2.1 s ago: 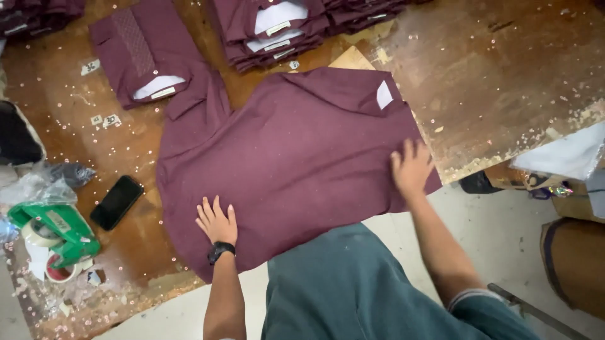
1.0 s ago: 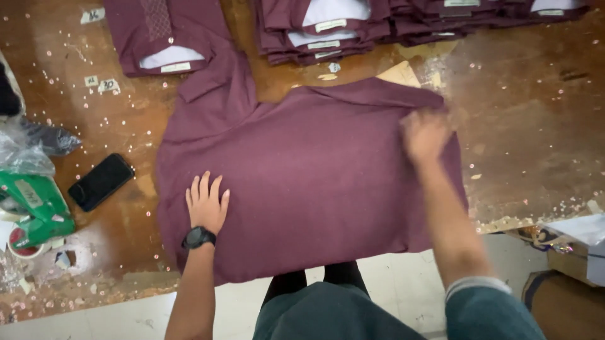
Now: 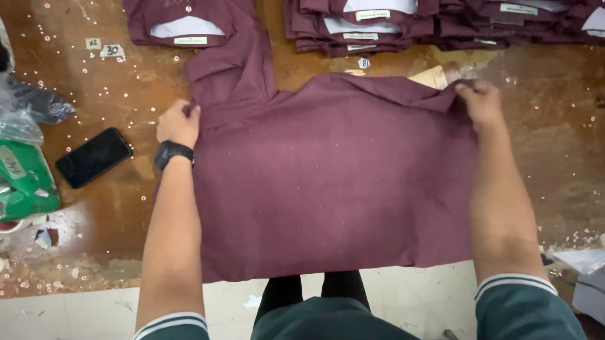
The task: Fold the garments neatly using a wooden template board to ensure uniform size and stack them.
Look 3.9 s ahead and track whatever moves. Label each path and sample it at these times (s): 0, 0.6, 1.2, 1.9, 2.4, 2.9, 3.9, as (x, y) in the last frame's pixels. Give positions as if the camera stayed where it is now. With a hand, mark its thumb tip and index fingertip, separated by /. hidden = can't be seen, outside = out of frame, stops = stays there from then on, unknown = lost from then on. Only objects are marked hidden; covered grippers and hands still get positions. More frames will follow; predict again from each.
wooden template board: (430, 78) hidden hidden hidden hidden hidden (472, 143)
left hand: (195, 106)/(188, 107) (230, 124)/(223, 113) (266, 102)/(263, 81) (226, 189)/(213, 172) (260, 199)/(249, 183) (363, 214)/(367, 189) (211, 271)/(194, 263)
right hand: (461, 83)/(470, 84) (416, 130)/(430, 113) (404, 127)/(416, 108) (416, 182)/(426, 159) (477, 193)/(499, 178) (457, 157)/(468, 157) (587, 133)/(565, 102)

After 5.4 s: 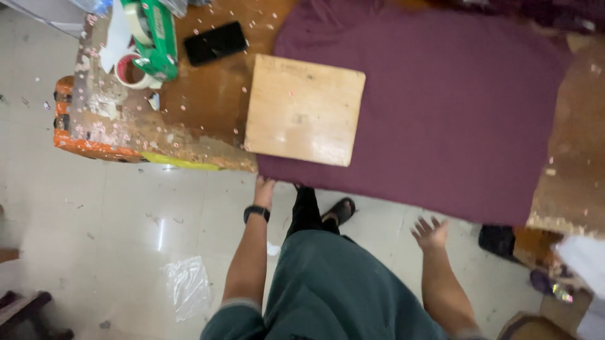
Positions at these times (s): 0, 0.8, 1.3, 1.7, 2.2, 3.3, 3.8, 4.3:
maroon shirt: (411, 113) (422, 97) (415, 99) (401, 101) (403, 100) (403, 100) (404, 105) (399, 127)
left hand: (272, 180)/(266, 165) (287, 103)/(279, 91) (351, 148)/(357, 132) (354, 143)/(358, 126) (363, 141)/(362, 127) (371, 91)/(371, 71) outside (311, 96)/(300, 97)
right hand: (447, 219)/(432, 216) (544, 174)/(555, 174) (426, 169)/(438, 162) (497, 179)/(495, 185) (581, 200)/(589, 199) (527, 101)/(534, 92) (531, 23)/(534, 10) (537, 140)/(558, 109)

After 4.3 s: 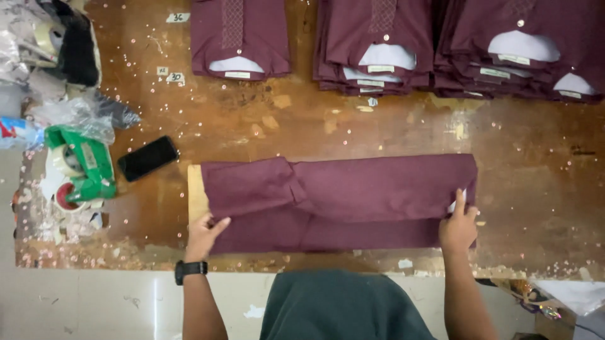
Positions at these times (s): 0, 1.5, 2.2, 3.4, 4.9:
maroon shirt: (338, 201) (336, 209) (338, 210) (343, 204) (359, 221)
left hand: (231, 216)/(224, 213) (295, 235)/(293, 215) (347, 238)/(346, 218) (443, 232)/(438, 223) (459, 264)/(459, 237)
right hand: (450, 216)/(459, 189) (316, 236)/(317, 216) (413, 215)/(421, 200) (462, 201)/(462, 203) (470, 225)/(470, 206)

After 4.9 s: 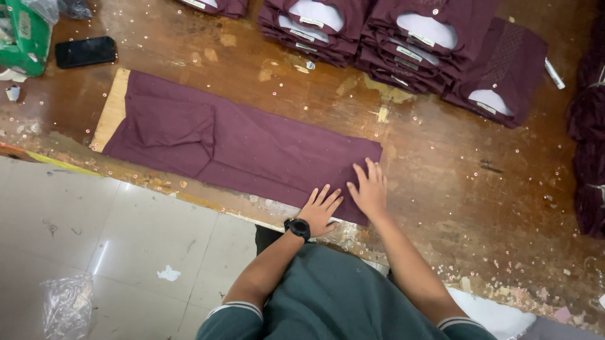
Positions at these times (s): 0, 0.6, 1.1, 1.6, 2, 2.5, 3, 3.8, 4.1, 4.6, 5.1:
maroon shirt: (248, 146) (248, 146) (248, 146) (248, 146) (248, 146) (248, 146) (248, 146) (215, 140) (208, 142) (170, 131) (108, 110)
left hand: (336, 225)/(343, 196) (336, 225)/(341, 197) (337, 226)/(341, 198) (337, 226)/(342, 198) (337, 225)/(342, 197) (337, 226)/(343, 198) (339, 220)/(345, 196) (286, 189)/(286, 190) (275, 197)/(256, 190) (241, 176)/(247, 169) (94, 141)/(108, 147)
right hand: (351, 182)/(356, 165) (349, 189)/(352, 170) (349, 190)/(352, 170) (349, 189)/(353, 170) (349, 189)/(353, 170) (350, 189)/(354, 170) (354, 169)/(360, 154) (300, 143)/(297, 132) (326, 172)/(307, 160) (237, 128)/(244, 127) (85, 86)/(85, 79)

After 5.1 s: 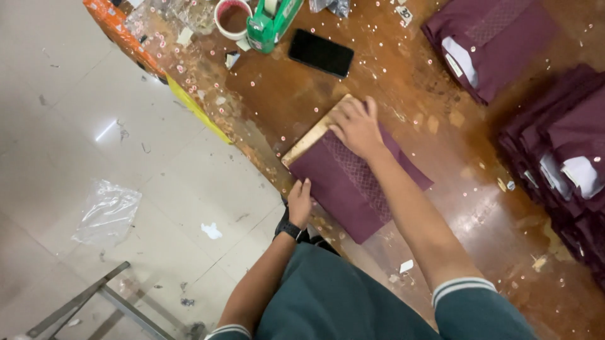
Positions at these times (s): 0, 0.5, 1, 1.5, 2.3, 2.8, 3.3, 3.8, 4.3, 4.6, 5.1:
maroon shirt: (357, 179) (356, 168) (369, 178) (369, 173) (371, 163) (370, 152) (367, 156) (355, 164) (460, 289) outside outside
wooden template board: (315, 132) (337, 122) (364, 226) (362, 215) (360, 216) (369, 221) (464, 239) (491, 220) stops
left hand: (308, 181)/(304, 179) (304, 172)/(298, 172) (316, 227)/(321, 215) (326, 206)/(319, 198) (325, 192)/(314, 186) (324, 171)/(318, 172) (320, 167)/(312, 170) (310, 176)/(303, 176) (422, 268)/(415, 258) (492, 319)/(484, 309) outside
right hand: (334, 128)/(335, 118) (389, 126)/(399, 118) (416, 210)/(412, 197) (412, 200)/(417, 193) (418, 198)/(427, 193) (381, 241)/(376, 243) (450, 280)/(457, 284) (385, 181)/(389, 176) (466, 311)/(467, 304) outside outside

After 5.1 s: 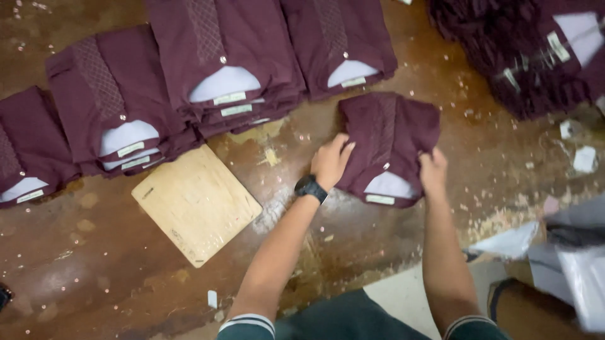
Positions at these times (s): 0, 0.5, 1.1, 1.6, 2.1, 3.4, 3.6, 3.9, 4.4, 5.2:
maroon shirt: (388, 148) (342, 19) (341, 27) hidden hidden hidden hidden hidden hidden hidden
left hand: (351, 144)/(347, 141) (330, 58)/(313, 43) (298, 219)/(292, 203) (267, 334)/(254, 321) outside outside outside outside outside outside
right hand: (422, 154)/(420, 147) (384, 30)/(395, 6) (327, 211)/(325, 197) (272, 290)/(260, 271) outside outside outside outside outside outside

